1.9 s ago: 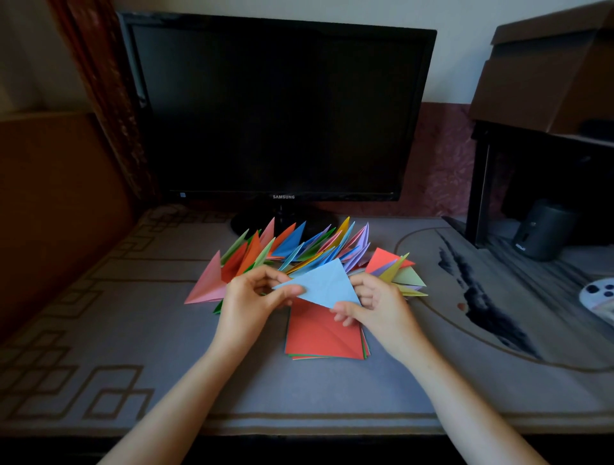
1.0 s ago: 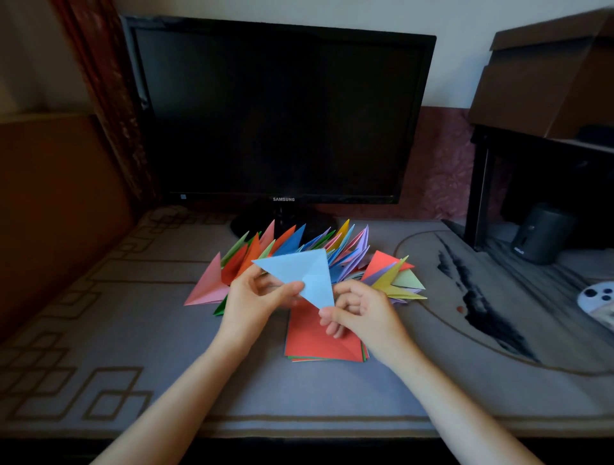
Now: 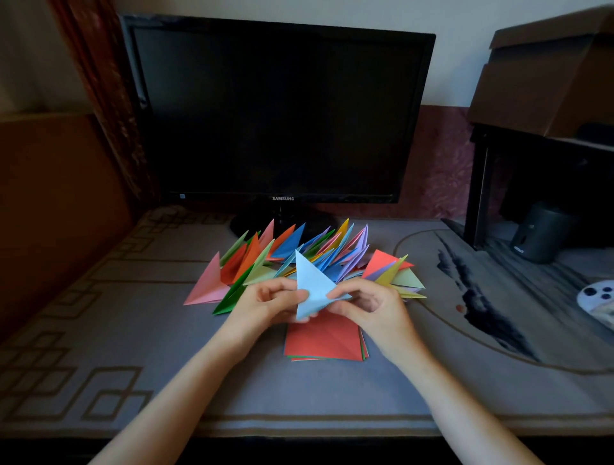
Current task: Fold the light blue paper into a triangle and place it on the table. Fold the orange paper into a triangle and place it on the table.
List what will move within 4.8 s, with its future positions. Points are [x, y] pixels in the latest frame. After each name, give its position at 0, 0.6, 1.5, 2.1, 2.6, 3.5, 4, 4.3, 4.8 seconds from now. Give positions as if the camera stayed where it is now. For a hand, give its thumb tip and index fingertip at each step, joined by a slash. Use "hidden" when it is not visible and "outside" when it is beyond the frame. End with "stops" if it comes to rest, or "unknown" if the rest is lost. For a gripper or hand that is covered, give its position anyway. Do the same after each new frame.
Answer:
light blue paper: [315, 288] [319, 285] [316, 301] [322, 296] [375, 293] [409, 293] stops
orange paper: [324, 335] [324, 335] [324, 335] [324, 335] [324, 335] [324, 335] [320, 325] [322, 327] [321, 310]
left hand: [305, 295]/[312, 295] [315, 304]/[313, 302] [302, 287]/[313, 282] [314, 307]/[311, 280] [312, 309]/[312, 279] [327, 338]/[322, 292] [328, 337]/[326, 288] [323, 330]/[316, 272] [306, 298]/[306, 285]
right hand: [326, 307]/[329, 297] [322, 303]/[336, 293] [335, 283]/[336, 255] [345, 291]/[331, 287] [400, 296]/[386, 295] [428, 284]/[414, 255] [319, 313]/[322, 281] [330, 303]/[333, 301] [345, 286]/[337, 275]

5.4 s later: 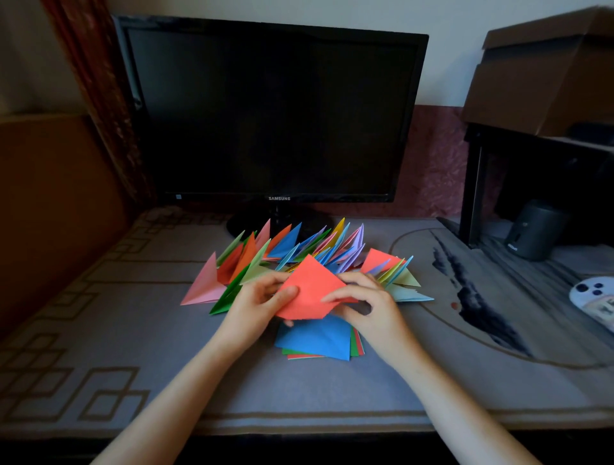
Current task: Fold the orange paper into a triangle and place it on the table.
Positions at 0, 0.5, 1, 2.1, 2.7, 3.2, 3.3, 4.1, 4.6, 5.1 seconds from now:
orange paper: [310, 290] [314, 292] [318, 293] [308, 273] [304, 282] [310, 284] [312, 275] [317, 286] [319, 287] [314, 310]
left hand: [296, 288]/[304, 285] [314, 314]/[304, 300] [312, 308]/[308, 300] [303, 289]/[295, 274] [291, 282]/[292, 275] [298, 289]/[303, 282] [299, 286]/[304, 283] [312, 302]/[310, 295] [310, 298]/[309, 290] [311, 298]/[320, 286]
right hand: [326, 307]/[320, 299] [320, 303]/[331, 279] [318, 308]/[325, 303] [315, 306]/[319, 294] [353, 282]/[343, 257] [326, 302]/[320, 294] [325, 299]/[322, 294] [319, 304]/[323, 295] [315, 307]/[316, 297] [324, 295]/[326, 276]

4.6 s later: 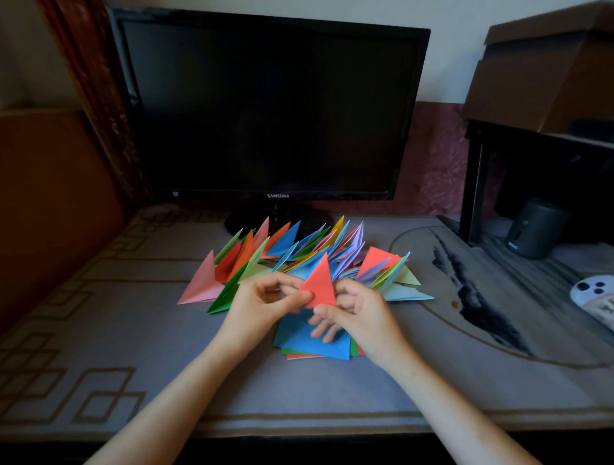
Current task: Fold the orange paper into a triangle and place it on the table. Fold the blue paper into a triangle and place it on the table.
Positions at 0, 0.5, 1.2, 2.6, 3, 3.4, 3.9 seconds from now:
orange paper: [319, 286] [314, 310] [323, 298] [394, 302] [410, 297] stops
blue paper: [309, 335] [309, 335] [309, 335] [309, 335] [315, 325] [323, 325] [323, 306]
left hand: [310, 298]/[309, 289] [311, 297]/[320, 285] [318, 314]/[314, 296] [323, 332]/[316, 294] [322, 331]/[315, 288] [322, 328]/[314, 283] [314, 305]/[290, 252]
right hand: [314, 306]/[316, 296] [323, 294]/[326, 274] [347, 293]/[338, 288] [400, 289]/[370, 272] [314, 310]/[321, 280] [326, 301]/[332, 297] [341, 276]/[337, 278]

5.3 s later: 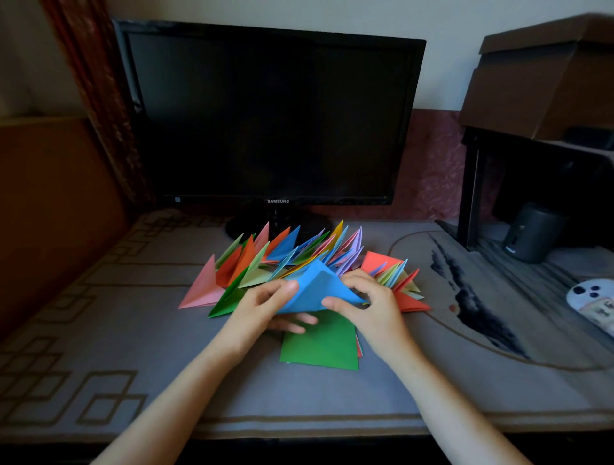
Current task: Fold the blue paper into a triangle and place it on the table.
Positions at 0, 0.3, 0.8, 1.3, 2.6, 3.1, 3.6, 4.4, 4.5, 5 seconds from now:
blue paper: [318, 290] [314, 297] [313, 300] [314, 293] [313, 285] [302, 275] [295, 282] [308, 285] stops
left hand: [304, 289]/[311, 293] [314, 319]/[308, 311] [315, 319]/[307, 310] [307, 311]/[295, 308] [268, 272]/[277, 257] [301, 291]/[297, 286] [289, 285]/[293, 280] [308, 291]/[308, 300] [317, 311]/[314, 299] [311, 305]/[311, 299]
right hand: [319, 303]/[329, 299] [317, 311]/[326, 283] [315, 315]/[321, 306] [323, 311]/[322, 304] [336, 298]/[323, 283] [325, 294]/[320, 276] [342, 291]/[332, 266] [323, 298]/[319, 295] [323, 299]/[319, 299] [313, 306]/[326, 281]

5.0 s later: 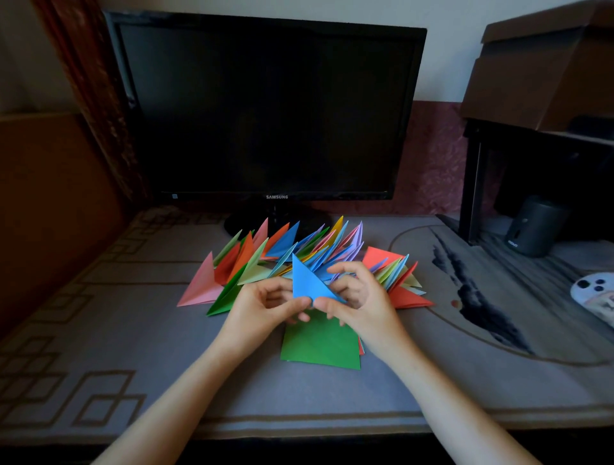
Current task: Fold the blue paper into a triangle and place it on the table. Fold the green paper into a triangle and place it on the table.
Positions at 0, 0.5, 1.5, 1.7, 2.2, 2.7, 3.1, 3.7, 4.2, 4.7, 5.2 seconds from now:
blue paper: [309, 284] [310, 285] [312, 300] [313, 293] [314, 289] [328, 276] [336, 277] [316, 283] [318, 283] [318, 283] hidden
green paper: [321, 338] [321, 338] [321, 338] [321, 338] [321, 338] [321, 338] [321, 338] [317, 343] [318, 343] [316, 336] [307, 297]
left hand: [311, 302]/[311, 295] [303, 295]/[303, 287] [314, 305]/[315, 275] [315, 313]/[316, 303] [305, 303]/[308, 298] [293, 287]/[296, 288] [321, 335]/[318, 305] [315, 335]/[314, 314] [316, 336]/[315, 315] [319, 331]/[310, 278] [292, 295]/[295, 284]
right hand: [312, 303]/[326, 277] [314, 309]/[313, 293] [326, 291]/[330, 293] [330, 288]/[329, 290] [337, 287]/[330, 285] [359, 276]/[349, 270] [361, 270]/[352, 263] [334, 294]/[331, 272] [319, 322]/[318, 294] [325, 310]/[330, 306] [337, 281]/[331, 268]

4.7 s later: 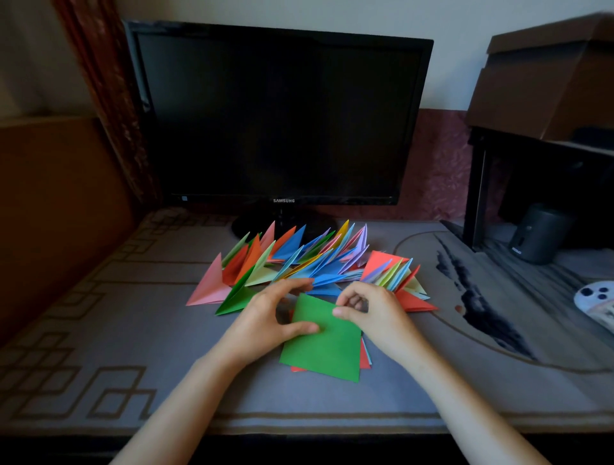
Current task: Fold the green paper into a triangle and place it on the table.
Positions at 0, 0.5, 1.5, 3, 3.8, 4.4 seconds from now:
green paper: [323, 337] [315, 299] [315, 293] [305, 273] [315, 280] [320, 286]
left hand: [324, 332]/[316, 280] [299, 297]/[302, 286] [316, 314]/[310, 299] [296, 286]/[292, 279] [307, 293]/[313, 287] [311, 303]/[310, 295]
right hand: [331, 312]/[336, 308] [343, 283]/[337, 271] [317, 311]/[325, 284] [317, 312]/[326, 280] [325, 303]/[322, 296] [316, 309]/[336, 282]

